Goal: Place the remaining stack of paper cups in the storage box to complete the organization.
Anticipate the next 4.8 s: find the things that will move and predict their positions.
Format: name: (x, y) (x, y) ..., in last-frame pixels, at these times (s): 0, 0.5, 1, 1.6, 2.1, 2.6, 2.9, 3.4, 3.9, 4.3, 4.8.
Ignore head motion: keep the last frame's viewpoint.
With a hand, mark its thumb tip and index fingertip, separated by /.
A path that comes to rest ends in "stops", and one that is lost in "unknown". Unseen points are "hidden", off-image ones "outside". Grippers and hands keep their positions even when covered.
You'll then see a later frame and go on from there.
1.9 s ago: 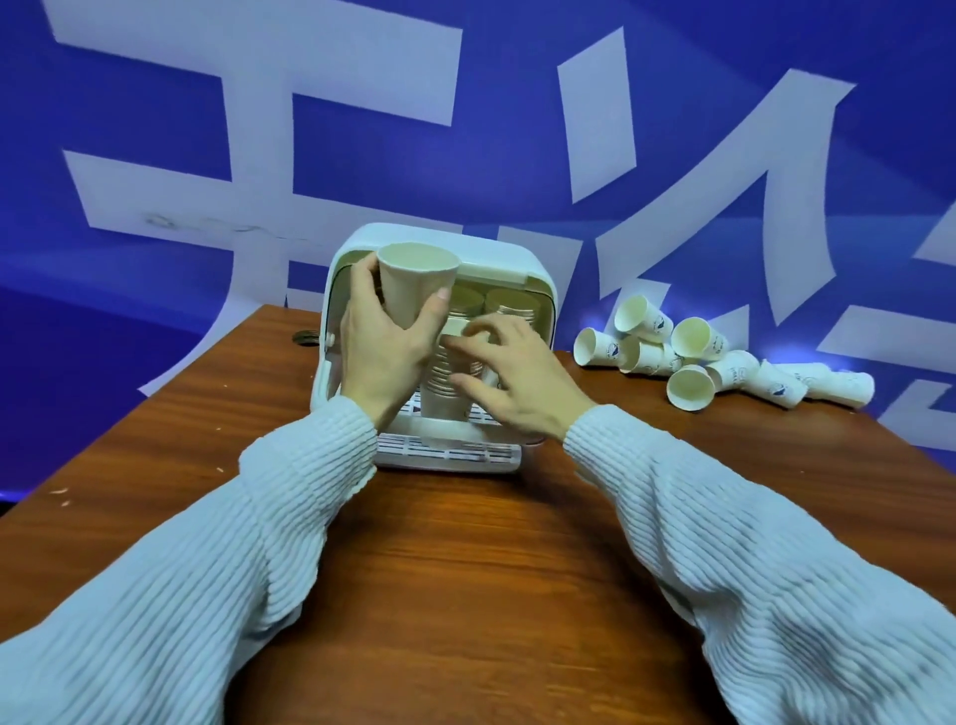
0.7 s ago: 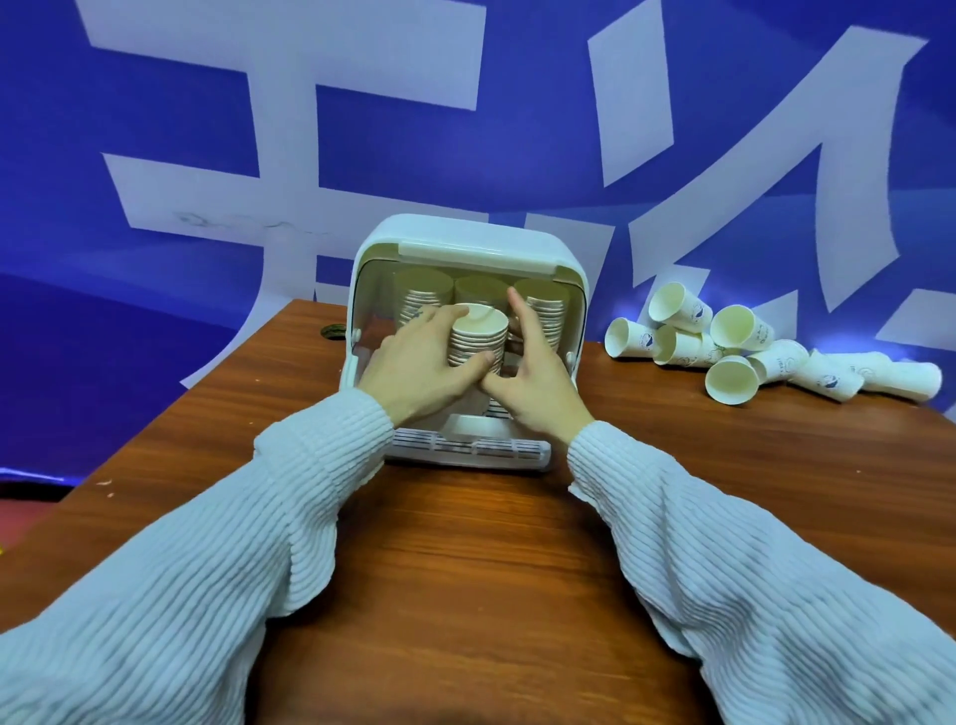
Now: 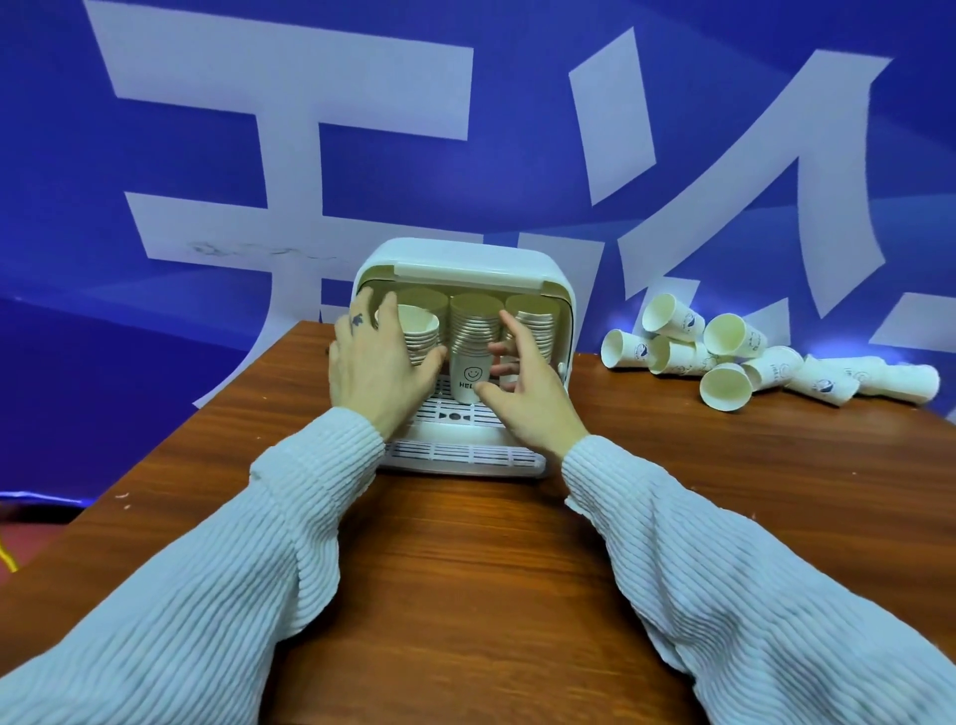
white paper cup: (414, 323) (385, 319) stops
stack of paper cups: (415, 348) (386, 360) stops
white paper cup: (726, 387) (726, 387) (726, 387) (657, 414) (632, 394) (645, 359) (548, 295) (407, 325) (433, 342) (463, 332) (475, 375)
white printed paper cup: (624, 350) (624, 350) (624, 350) (624, 350) (624, 346) (677, 326) (619, 325) (456, 383) (462, 396) (469, 399) (476, 401)
left hand: (440, 345)/(389, 298) (611, 371)/(611, 355) (708, 446)/(701, 413) (669, 437)/(655, 371) (659, 405)/(618, 358) (691, 364)/(613, 319) (595, 300)/(518, 264) (444, 329)/(393, 298) (462, 351)/(413, 308) (483, 356)/(445, 301) (493, 388)/(444, 352)
right hand: (475, 384)/(501, 309) (577, 392)/(574, 371) (721, 421)/(718, 394) (672, 395)/(667, 408) (616, 370)/(614, 367) (681, 345)/(680, 343) (636, 334)/(635, 327) (465, 375)/(458, 371) (464, 388)/(458, 383) (500, 387)/(485, 381) (505, 406)/(497, 417)

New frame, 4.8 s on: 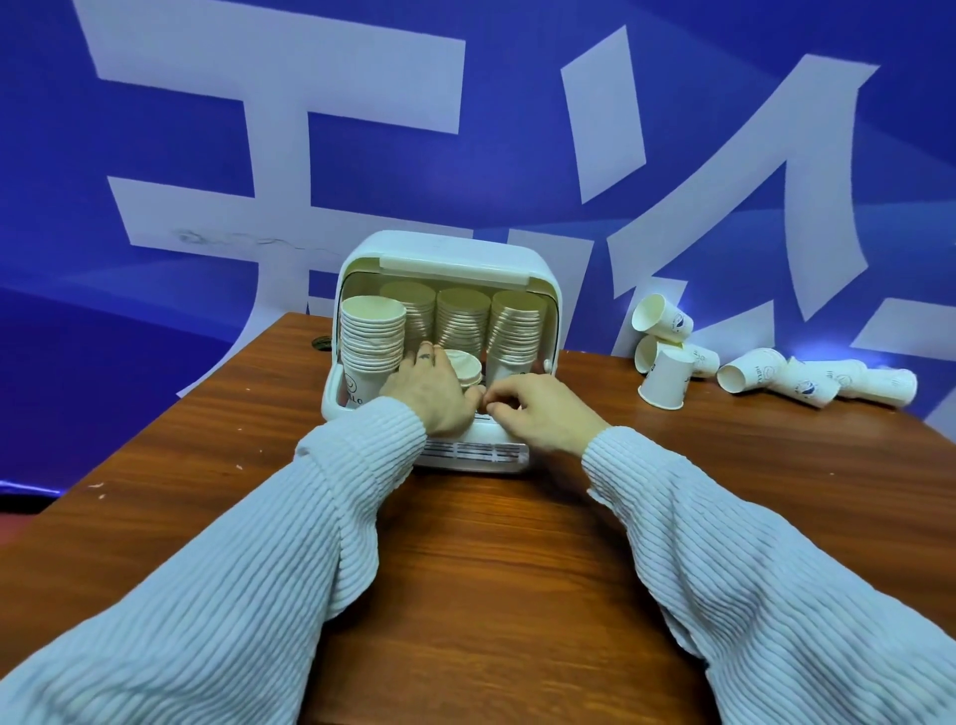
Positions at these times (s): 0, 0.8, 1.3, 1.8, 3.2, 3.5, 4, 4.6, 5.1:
paper cup with black cartoon: (666, 375) (669, 372) (659, 370) (636, 414) (478, 300) (379, 283) (387, 315) (458, 328) (456, 366)
paper cup with blue logo: (662, 317) (662, 317) (662, 317) (662, 317) (574, 298) (493, 315) (457, 353) (471, 374) (446, 383)
left hand: (477, 384)/(429, 348) (656, 429)/(662, 411) (644, 450)/(621, 387) (632, 439)/(603, 387) (496, 316)/(429, 274) (399, 300)/(327, 261) (404, 335)/(343, 286) (471, 332)/(452, 287) (466, 369)/(453, 361)
right hand: (488, 402)/(481, 414) (658, 389)/(665, 357) (675, 372)/(688, 377) (659, 364)/(656, 397) (601, 297)/(599, 292) (535, 294)/(523, 308) (493, 341)/(491, 360) (486, 353)/(474, 378) (491, 357)/(482, 353)

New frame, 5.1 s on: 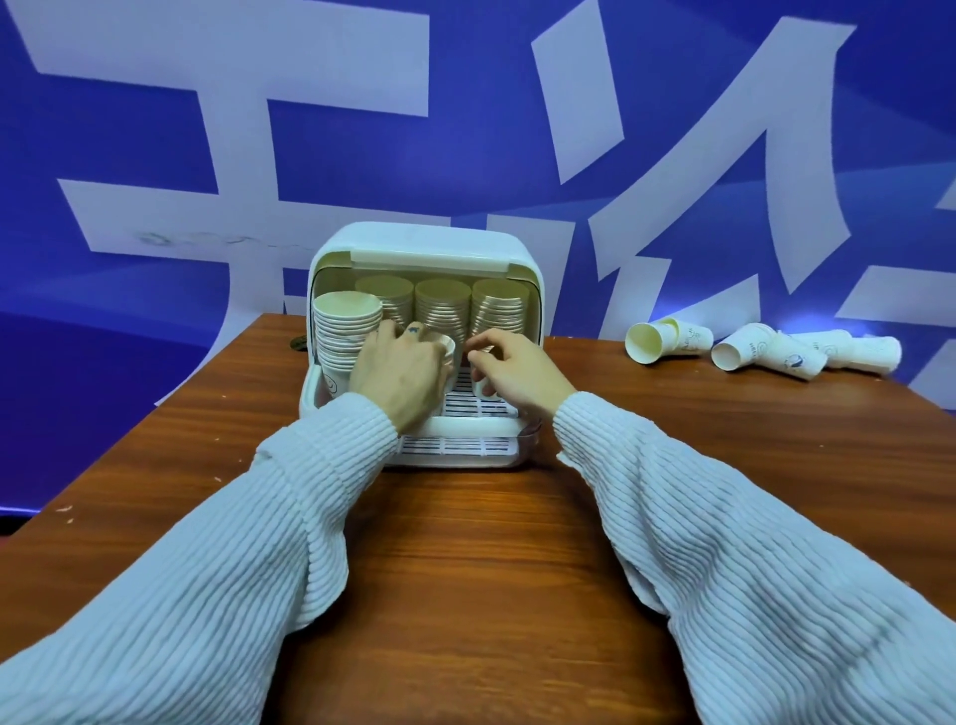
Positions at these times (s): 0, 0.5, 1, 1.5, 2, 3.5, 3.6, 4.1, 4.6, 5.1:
paper cup with black cartoon: (439, 359) (410, 354) (410, 354) (410, 354) (410, 354) hidden hidden hidden hidden hidden
paper cup with blue logo: (430, 377) (404, 388) (404, 388) (404, 388) (404, 388) hidden hidden hidden hidden hidden
white paper cup: (650, 341) (650, 341) (650, 341) (624, 366) (635, 397) (342, 318) (350, 318) (434, 318) (441, 349) (424, 344)
white printed paper cup: (690, 338) (690, 338) (690, 338) (690, 338) (683, 334) (421, 361) (418, 370) (441, 367) hidden hidden
left hand: (449, 361)/(436, 354) (553, 356)/(539, 335) (656, 416)/(653, 378) (647, 415)/(617, 340) (654, 418)/(620, 348) (377, 321)/(297, 278) (385, 323)/(311, 279) (449, 339)/(411, 273) (454, 372)/(417, 335) (521, 348)/(517, 320)
right hand: (474, 348)/(465, 343) (569, 337)/(557, 339) (656, 369)/(652, 350) (659, 373)/(642, 370) (642, 356)/(659, 340) (452, 322)/(439, 318) (447, 342)/(435, 340) (460, 352)/(431, 357) (477, 343)/(465, 328) (522, 353)/(502, 352)

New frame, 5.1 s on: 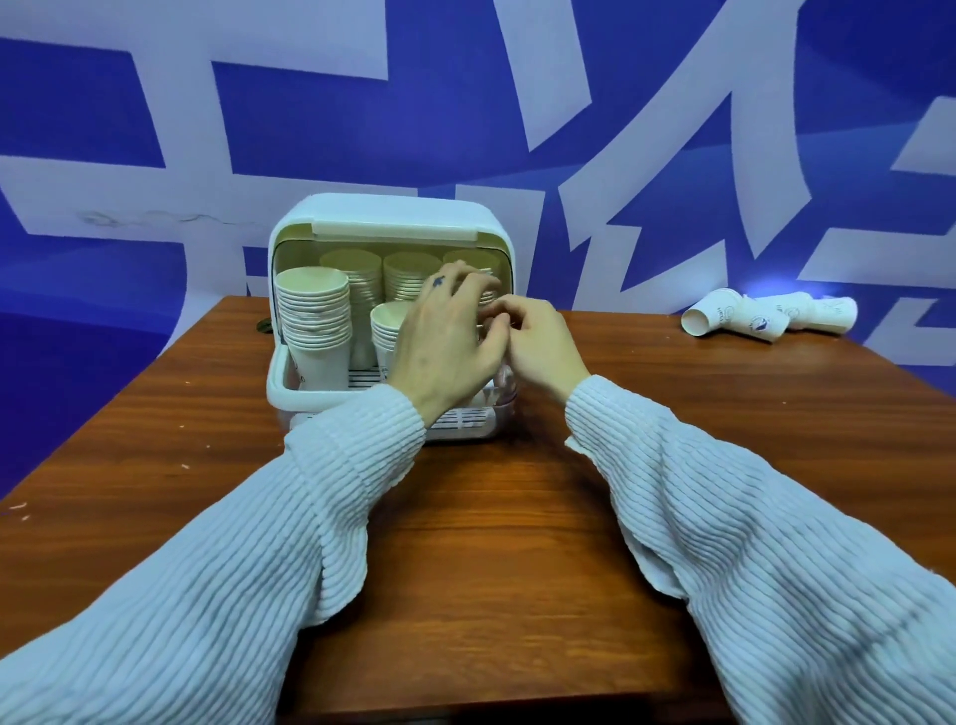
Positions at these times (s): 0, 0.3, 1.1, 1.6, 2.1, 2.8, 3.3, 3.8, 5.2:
nested white paper cups: (711, 312) (711, 312) (711, 312) (726, 307) (720, 319) (698, 315) (679, 310) (555, 266) (403, 263)
paper cup with blue logo: (757, 320) (757, 320) (757, 320) (756, 316) (759, 331) (795, 325) (786, 338) (635, 283) (423, 321)
left hand: (495, 319)/(491, 290) (595, 330)/(598, 316) (740, 347)/(716, 320) (720, 329)/(718, 290) (729, 335)/(709, 311) (721, 328)/(689, 288) (714, 302)/(672, 284) (595, 258)/(538, 243) (423, 271)/(403, 253)
right hand: (497, 324)/(477, 324) (587, 339)/(565, 331) (772, 349)/(771, 329) (749, 341)/(775, 303) (751, 348)/(780, 323) (777, 334)/(813, 324) (770, 342)/(820, 325) (676, 297)/(663, 318) (387, 352)/(428, 276)

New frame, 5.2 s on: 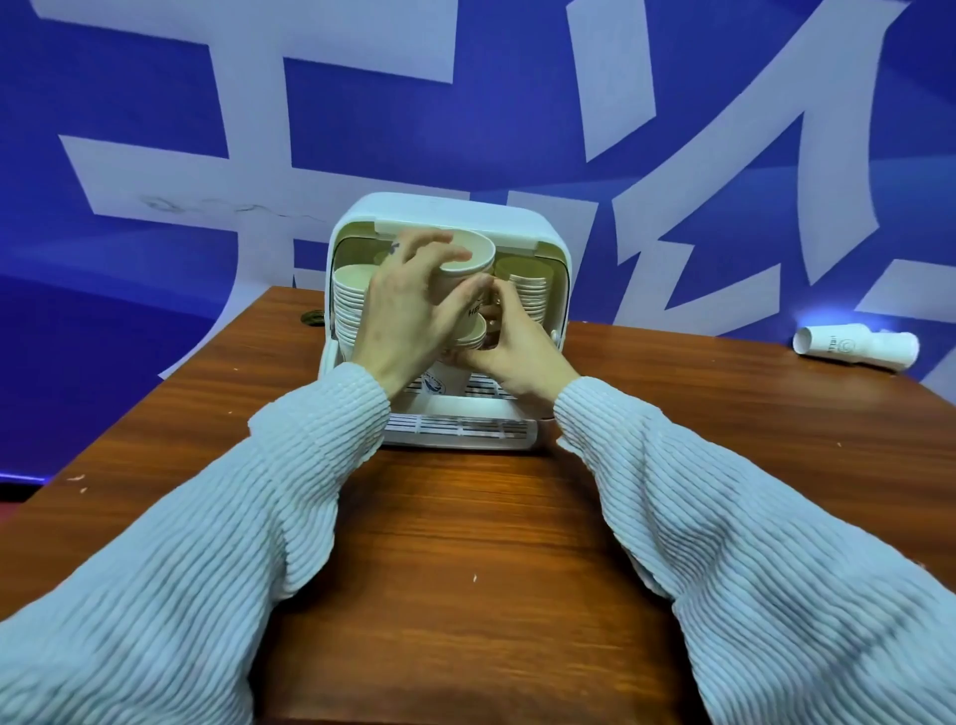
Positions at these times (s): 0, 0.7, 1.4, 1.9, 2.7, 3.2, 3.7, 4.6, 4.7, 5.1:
nested white paper cups: (457, 266) (463, 315) (452, 312) stops
nested HELLO smiley paper cups: (832, 342) (832, 342) (832, 342) (832, 342) (832, 342) (832, 342) (830, 340) (847, 384) (848, 391) (803, 362)
paper cup with cat drawing: (892, 350) (892, 350) (892, 350) (892, 350) (892, 350) (902, 343) (875, 349) (888, 380) (895, 384) (877, 365)
left hand: (482, 276)/(461, 256) (481, 330)/(461, 309) (540, 323)/(542, 284) (731, 333)/(736, 307) (878, 400)/(864, 372) (876, 394)/(843, 365) (881, 396)/(846, 365) (853, 423)/(831, 354) (837, 425)/(827, 365) (824, 393)/(778, 355)
right hand: (435, 355)/(479, 281) (467, 364)/(484, 273) (529, 343)/(510, 327) (708, 359)/(686, 336) (897, 424)/(897, 395) (869, 353)/(876, 335) (855, 332)/(865, 336) (875, 382)/(877, 389) (883, 385)/(881, 395) (904, 387)/(930, 343)

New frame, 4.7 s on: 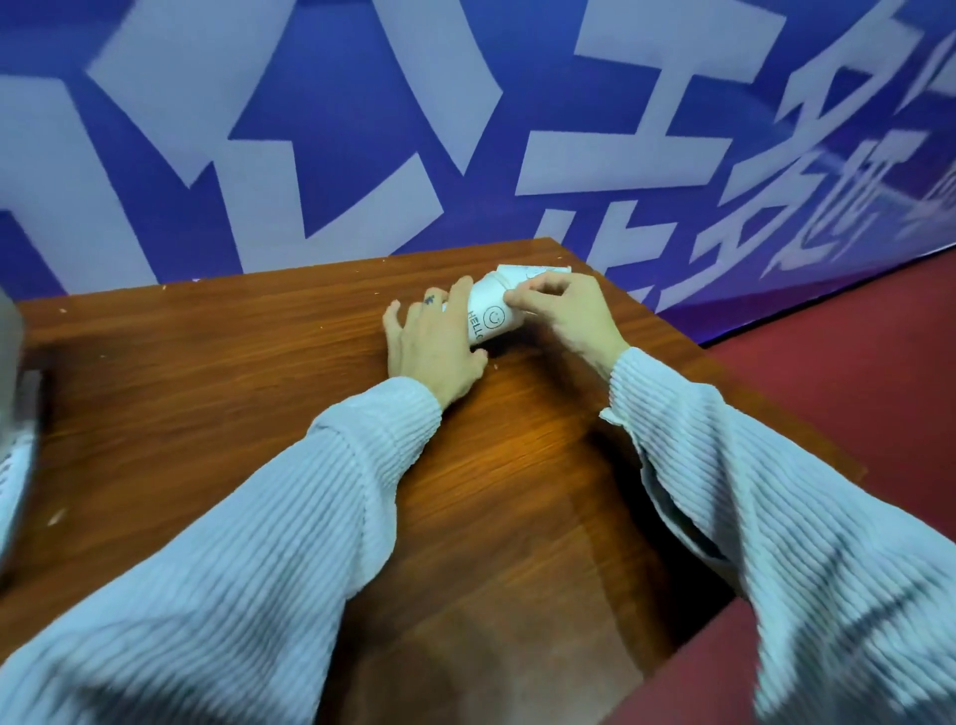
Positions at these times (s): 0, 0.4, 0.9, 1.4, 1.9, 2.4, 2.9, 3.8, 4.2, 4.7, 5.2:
nested HELLO smiley paper cups: (485, 308) (411, 299) (78, 368) hidden hidden hidden outside outside outside outside outside
paper cup with cat drawing: (533, 283) (501, 278) (314, 314) outside outside outside hidden hidden hidden hidden hidden
left hand: (486, 349)/(465, 281) (435, 335)/(389, 292) (143, 389)/(61, 336) unknown
right hand: (509, 296)/(512, 307) (509, 305)/(523, 246) (338, 361)/(363, 245) outside outside outside outside outside outside outside outside

